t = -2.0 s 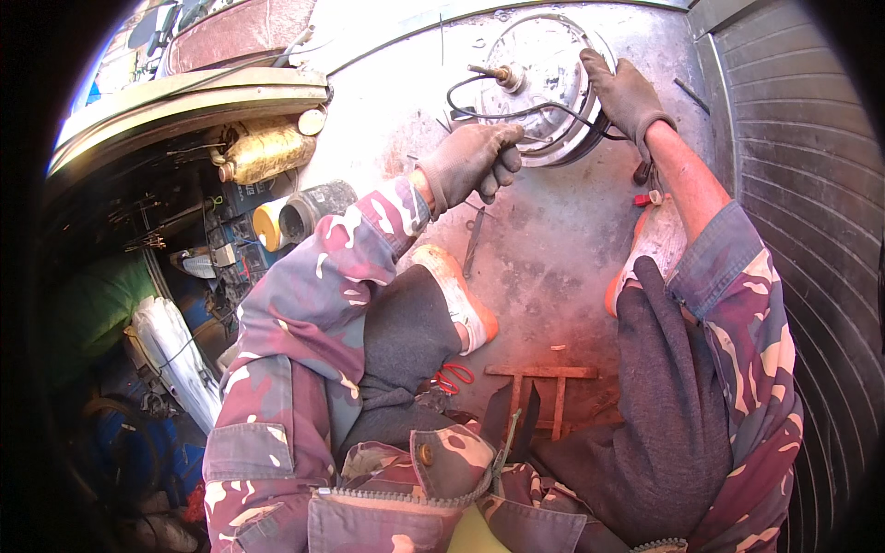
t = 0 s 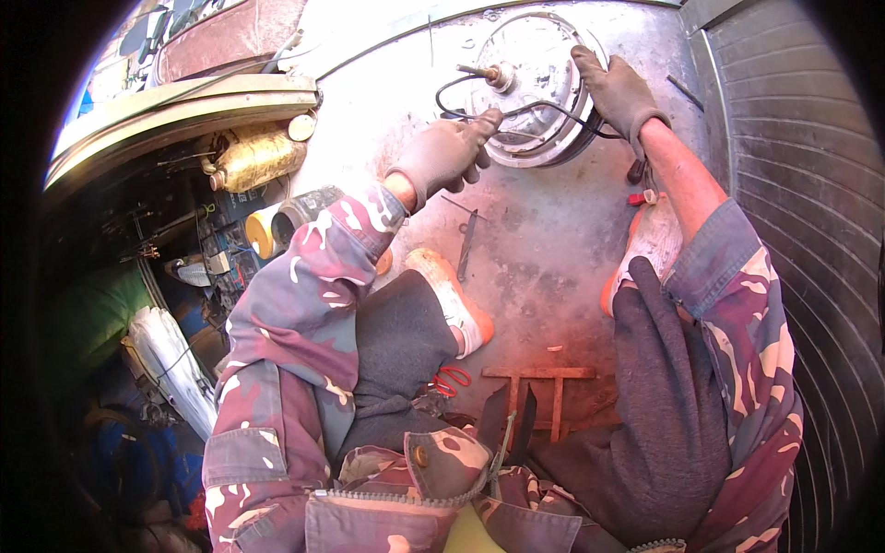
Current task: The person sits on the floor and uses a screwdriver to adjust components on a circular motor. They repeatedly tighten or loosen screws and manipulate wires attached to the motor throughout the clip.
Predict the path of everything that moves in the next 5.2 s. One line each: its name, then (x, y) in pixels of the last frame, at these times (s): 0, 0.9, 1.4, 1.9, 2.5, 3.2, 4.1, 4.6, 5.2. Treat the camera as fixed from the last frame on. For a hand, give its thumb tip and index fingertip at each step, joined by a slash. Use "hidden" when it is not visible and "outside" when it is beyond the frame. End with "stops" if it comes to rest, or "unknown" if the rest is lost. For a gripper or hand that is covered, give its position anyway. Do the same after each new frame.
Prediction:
thin metal hex key: (513, 133) (533, 142) (532, 140) (528, 143) (523, 139) (532, 146) (530, 144) (535, 152) (519, 135)
left hand: (501, 117)/(486, 152) (516, 153)/(519, 132) (523, 115)/(538, 171) (505, 149)/(510, 139) (511, 116)/(522, 179) (519, 154)/(516, 141) (513, 120)/(533, 160) (527, 153)/(514, 187) (508, 125)/(497, 144)

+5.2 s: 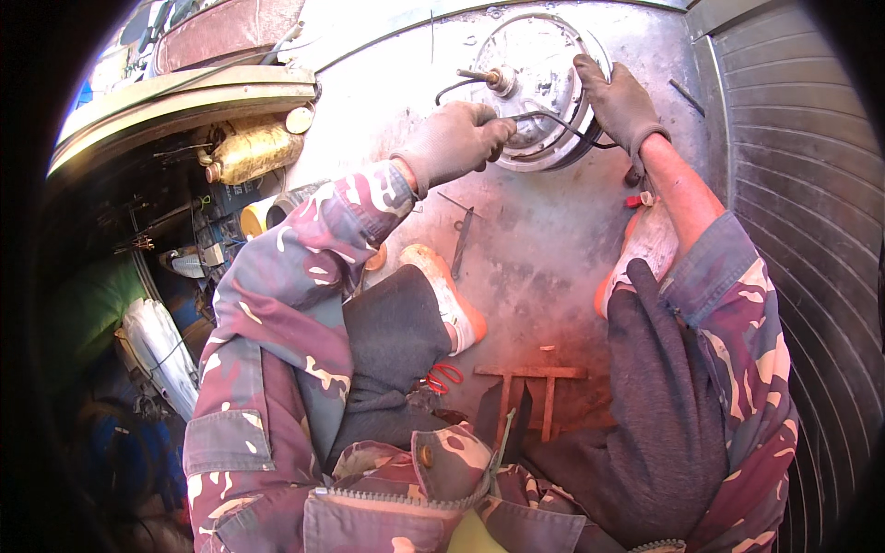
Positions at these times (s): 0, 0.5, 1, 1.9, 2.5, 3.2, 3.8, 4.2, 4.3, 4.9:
thin metal hex key: (519, 135) (479, 150) (486, 149) (492, 148) (488, 147) (494, 146) (479, 145) (488, 147) stops
left hand: (509, 125)/(496, 144) (466, 149)/(466, 169) (471, 149)/(470, 167) (483, 142)/(468, 149) (474, 144)/(469, 142) (477, 148)/(487, 133) (479, 155)/(476, 139) (478, 155)/(470, 147) (481, 153)/(467, 139) (490, 153)/(481, 131)

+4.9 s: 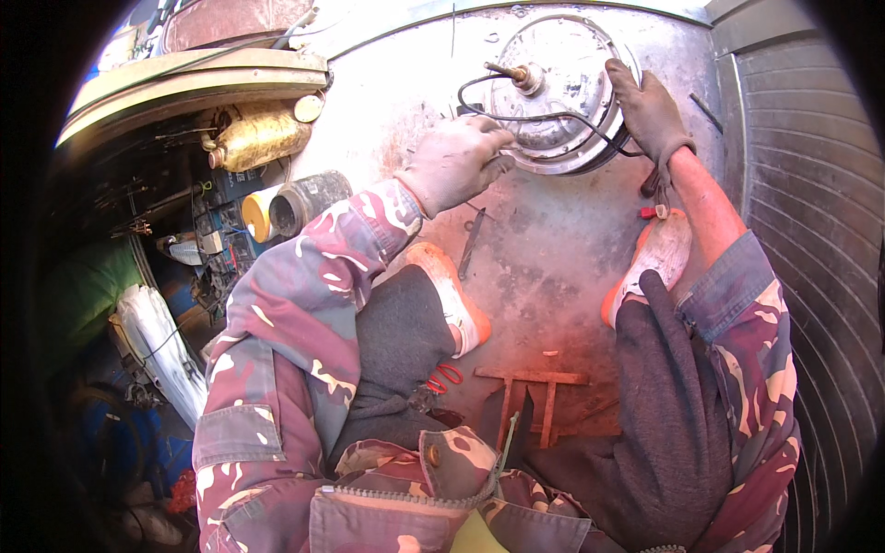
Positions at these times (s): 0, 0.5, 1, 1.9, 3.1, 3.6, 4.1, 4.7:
left hand: (509, 154)/(500, 131) (492, 159)/(478, 142) (500, 152)/(495, 142) (492, 135)/(476, 175) (494, 140)/(481, 178) (503, 133)/(490, 159) (501, 147)/(474, 152) (508, 135)/(490, 149)

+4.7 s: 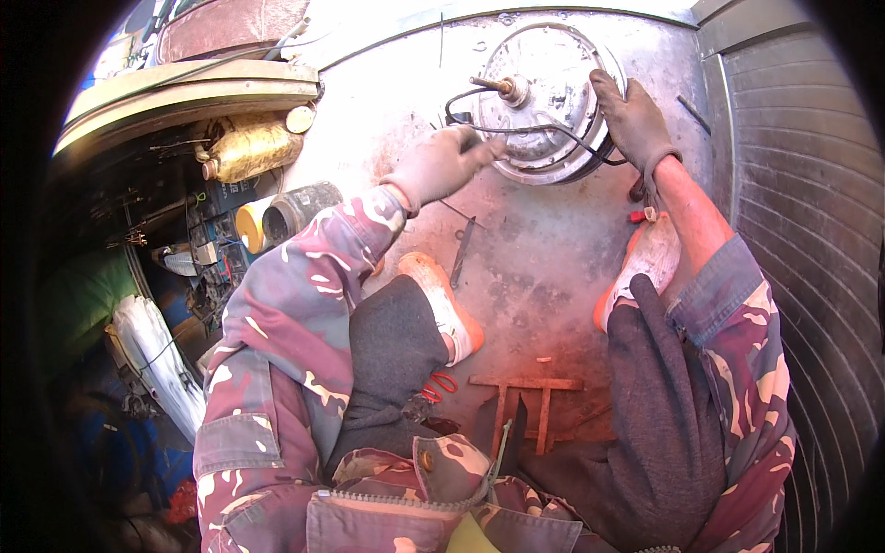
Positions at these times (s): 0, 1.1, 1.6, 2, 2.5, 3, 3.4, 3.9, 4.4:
left hand: (496, 144)/(479, 158) (480, 160)/(467, 152) unknown

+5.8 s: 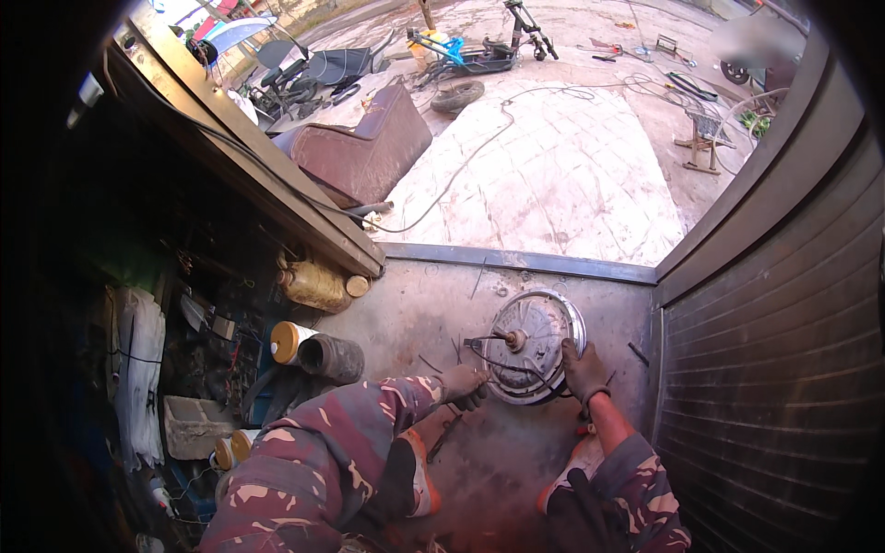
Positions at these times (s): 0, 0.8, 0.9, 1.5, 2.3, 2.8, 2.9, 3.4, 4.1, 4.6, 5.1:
round silver hub motor with black cable: (535, 347) (536, 345) (536, 346) (534, 346) (534, 346) (534, 346) (534, 346) (535, 350) (575, 328) (590, 336) (549, 339)
thin metal hex key: (492, 383) (492, 383) (492, 382) (483, 377) (509, 378) (528, 365) (528, 366) (544, 355) (620, 327) (638, 351) (570, 377)
left hand: (488, 371)/(481, 396) (489, 380)/(483, 380) (489, 381)/(483, 381) (480, 369)/(467, 381) (498, 368)/(495, 391) (483, 312)/(474, 320) (487, 309)/(475, 309) (499, 312)/(503, 310) (536, 292)/(527, 291) (550, 298)/(541, 313) (512, 299)/(486, 314)
right hand: (565, 342)/(580, 348) (566, 341)/(579, 349) (566, 341)/(579, 349) (566, 342)/(581, 348) (522, 393)/(516, 372) (537, 376)/(533, 357) (538, 377)/(533, 358) (551, 369)/(548, 348) (626, 334)/(624, 321) (639, 355)/(639, 350) (571, 381)/(569, 376)

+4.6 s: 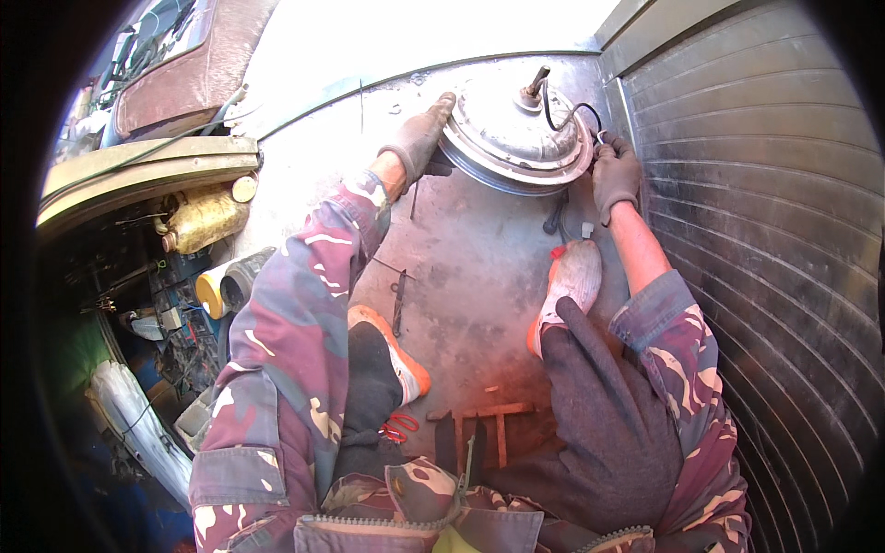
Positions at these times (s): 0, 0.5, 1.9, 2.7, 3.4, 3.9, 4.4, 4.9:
round silver hub motor with black cable: (517, 131) (442, 156) (415, 158) (413, 161) (414, 160) (408, 168) (411, 173) (410, 175)
thin metal hex key: (599, 138) (519, 185) (497, 163) (494, 166) (496, 177) (501, 177) (500, 193) (486, 204)
left hand: (452, 95)/(453, 118) (398, 115)/(377, 147) (374, 106)/(358, 136) (374, 111)/(359, 137) (372, 115)/(348, 137) (380, 125)/(350, 144) stops
right hand: (602, 143)/(600, 136) (521, 191)/(518, 184) (507, 164)/(507, 159) (505, 166)/(501, 160) (495, 165)/(500, 174) (500, 181)/(506, 198) (496, 175)/(496, 185) (490, 207)/(491, 203)

